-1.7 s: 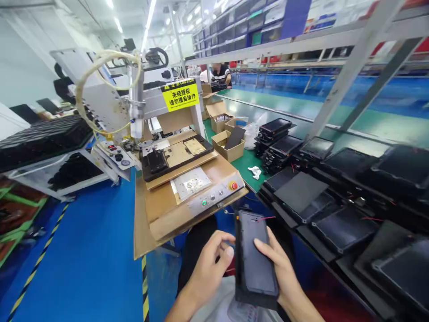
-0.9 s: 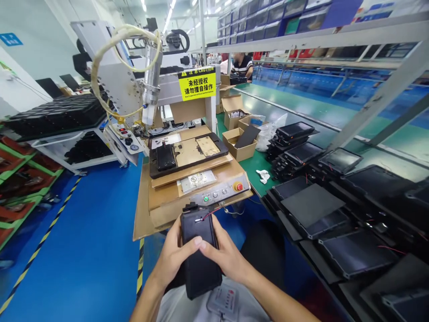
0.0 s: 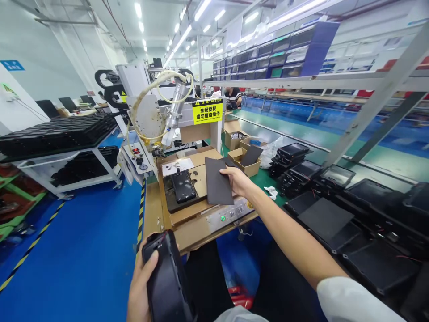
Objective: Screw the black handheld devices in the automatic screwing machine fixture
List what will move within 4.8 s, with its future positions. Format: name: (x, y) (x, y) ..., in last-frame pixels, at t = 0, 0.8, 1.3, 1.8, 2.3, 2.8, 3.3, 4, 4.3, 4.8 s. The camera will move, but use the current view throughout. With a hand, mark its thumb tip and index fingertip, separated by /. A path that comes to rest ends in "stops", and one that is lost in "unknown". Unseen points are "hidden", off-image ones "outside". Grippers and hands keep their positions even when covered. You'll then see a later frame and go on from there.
black handheld device: (166, 279) (161, 266) (154, 275) (182, 199) (184, 195) (185, 193) (184, 187) stops
black handheld device: (183, 186) (189, 198) (204, 183) (214, 192) (215, 188) (210, 182) (204, 176) (206, 170) (221, 169) (265, 205)
dark foam sheet: (219, 181) (224, 197) (224, 197) (224, 197) (224, 197) (217, 186) (212, 180) (213, 174) (225, 176) (268, 217)
left hand: (158, 248)/(152, 235) (155, 238)/(152, 228) (149, 246)/(147, 234) (179, 184)/(171, 176) unknown
right hand: (220, 172)/(215, 170) (168, 196)/(187, 179) (190, 186)/(202, 174) (203, 194)/(214, 179) (205, 176)/(218, 179) (212, 172)/(216, 175) (207, 167)/(211, 171) (210, 163)/(209, 167) (226, 162)/(221, 165) (266, 198)/(259, 199)

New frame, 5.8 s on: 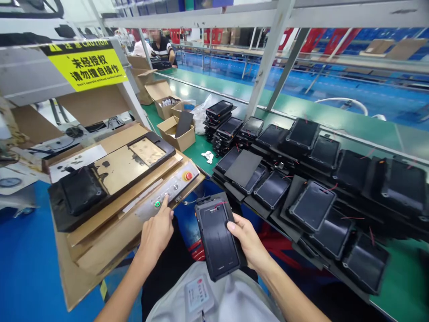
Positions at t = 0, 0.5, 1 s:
black handheld device: (218, 238) (215, 244) (226, 255)
dark foam sheet: (222, 234) (219, 242) (228, 253)
left hand: (172, 211)/(174, 218) (192, 214)/(204, 208) (195, 228)/(191, 229)
right hand: (226, 222)/(216, 216) (222, 228)/(211, 223) (221, 228)/(212, 231)

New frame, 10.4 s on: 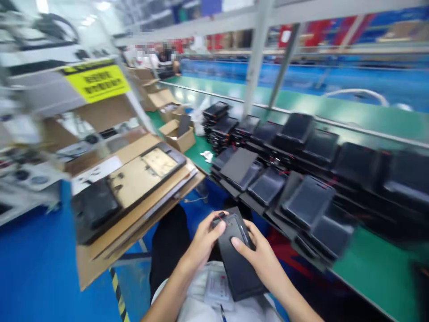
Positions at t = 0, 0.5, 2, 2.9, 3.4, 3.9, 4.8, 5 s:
black handheld device: (98, 202) (98, 202) (95, 187) (91, 186) (143, 205) (220, 232) (261, 268) (258, 262)
black handheld device: (238, 255) (180, 273) outside outside (106, 298) (169, 253) (218, 239) (226, 237)
dark foam sheet: (242, 255) (156, 296) outside outside (75, 310) (176, 263) (232, 243) (240, 240)
left hand: (224, 223)/(227, 214) (157, 247)/(161, 235) (27, 306)/(50, 287) (54, 304)/(71, 285) (86, 274)/(99, 261) (166, 224)/(168, 213) unknown
right hand: (231, 236)/(232, 221) (171, 261)/(175, 238) (63, 186)/(90, 171) (62, 192)/(79, 167) unknown

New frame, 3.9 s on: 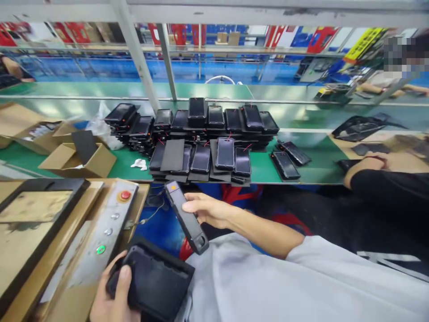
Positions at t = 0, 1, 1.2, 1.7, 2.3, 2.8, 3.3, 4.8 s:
black handheld device: (186, 217) (227, 217) (224, 215) (206, 214) (195, 219) (196, 221) (198, 218) (203, 221)
black handheld device: (153, 283) (192, 227) (196, 220) (191, 230) (175, 253) (176, 251) (187, 240) outside
dark foam sheet: (161, 276) (201, 217) (205, 211) (190, 222) stops
right hand: (180, 209)/(174, 209) (223, 209)/(223, 209) (220, 208)/(221, 208) (202, 206)/(201, 208) (188, 226)/(197, 210) (188, 228)/(197, 200) (188, 218)/(195, 198) (191, 210)/(191, 213)

